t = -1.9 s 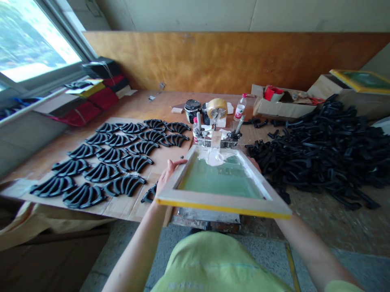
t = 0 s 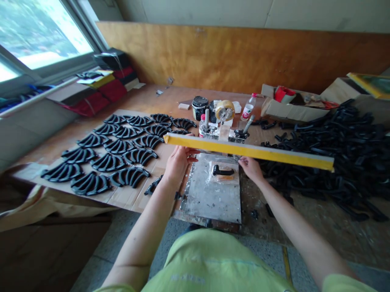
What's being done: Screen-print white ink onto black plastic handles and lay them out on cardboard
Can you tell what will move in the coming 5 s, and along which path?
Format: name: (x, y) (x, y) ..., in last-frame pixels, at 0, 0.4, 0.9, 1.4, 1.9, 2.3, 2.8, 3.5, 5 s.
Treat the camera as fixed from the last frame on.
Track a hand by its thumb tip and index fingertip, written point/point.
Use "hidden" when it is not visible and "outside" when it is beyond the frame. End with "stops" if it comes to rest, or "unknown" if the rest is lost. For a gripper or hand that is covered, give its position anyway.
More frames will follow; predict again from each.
black plastic handle: (223, 171) (222, 171) (187, 186) (147, 197) (145, 198) (145, 197) (144, 197) (143, 195) (159, 146)
bunch of black plastic handles: (154, 187) (154, 187) (154, 187) (154, 187) (154, 187) (154, 187) (155, 184) (155, 182) (171, 145)
black plastic handle: hidden hidden hidden (252, 169) (252, 173) (220, 170) (223, 171) stops
left hand: (188, 145)/(191, 140) (216, 188)/(219, 190) (185, 186)/(192, 190) (152, 197)/(159, 207) (152, 202)/(153, 205) (154, 202)/(151, 199) (158, 196)/(157, 191) (158, 195)/(157, 191) (169, 152)/(167, 150)
right hand: (240, 161)/(240, 159) (229, 175)/(227, 174) (245, 178)/(238, 175) (252, 174)/(250, 168) (250, 178)/(249, 172) (221, 174)/(218, 171) (167, 183)/(167, 181) (168, 185)/(170, 183) (173, 153)/(176, 150)

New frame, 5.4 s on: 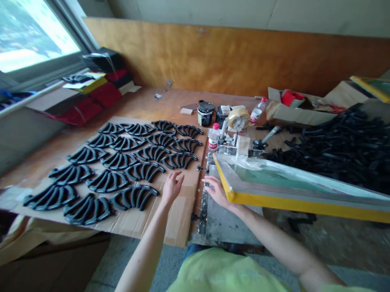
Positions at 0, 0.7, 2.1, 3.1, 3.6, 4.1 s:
yellow-edged screen printing frame: (280, 185) (252, 207) (251, 215) (280, 180) (280, 180) (251, 205)
small wooden squeegee: (243, 147) (243, 147) (254, 165) (277, 166) stops
black plastic handle: hidden hidden hidden (311, 208) (255, 189) hidden
left hand: (183, 176)/(182, 173) (220, 197)/(221, 192) (221, 209)/(212, 194) unknown
right hand: (207, 186)/(203, 180) (279, 187)/(271, 183) (246, 171)/(242, 158) (294, 199)/(289, 197) (264, 195)/(258, 189) (270, 178)/(267, 174)

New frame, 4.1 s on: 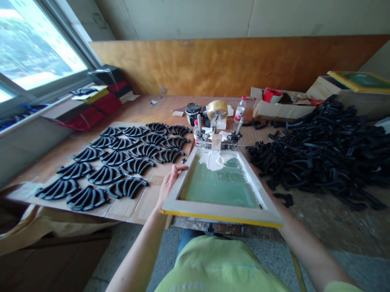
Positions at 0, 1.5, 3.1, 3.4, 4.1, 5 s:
yellow-edged screen printing frame: (218, 183) (221, 179) (223, 147) (218, 183) (216, 190) (220, 166)
small wooden squeegee: (216, 142) (216, 142) (216, 142) (216, 142) (217, 176) (219, 137)
left hand: (178, 168)/(187, 170) (178, 163)/(186, 165) (174, 143)/(187, 150) (176, 171)/(186, 172) (190, 189)/(188, 183) unknown
right hand: (241, 163)/(240, 160) (237, 143)/(235, 138) (221, 178)/(216, 175) (244, 168)/(239, 165) (222, 178)/(218, 180) (241, 144)/(239, 140)

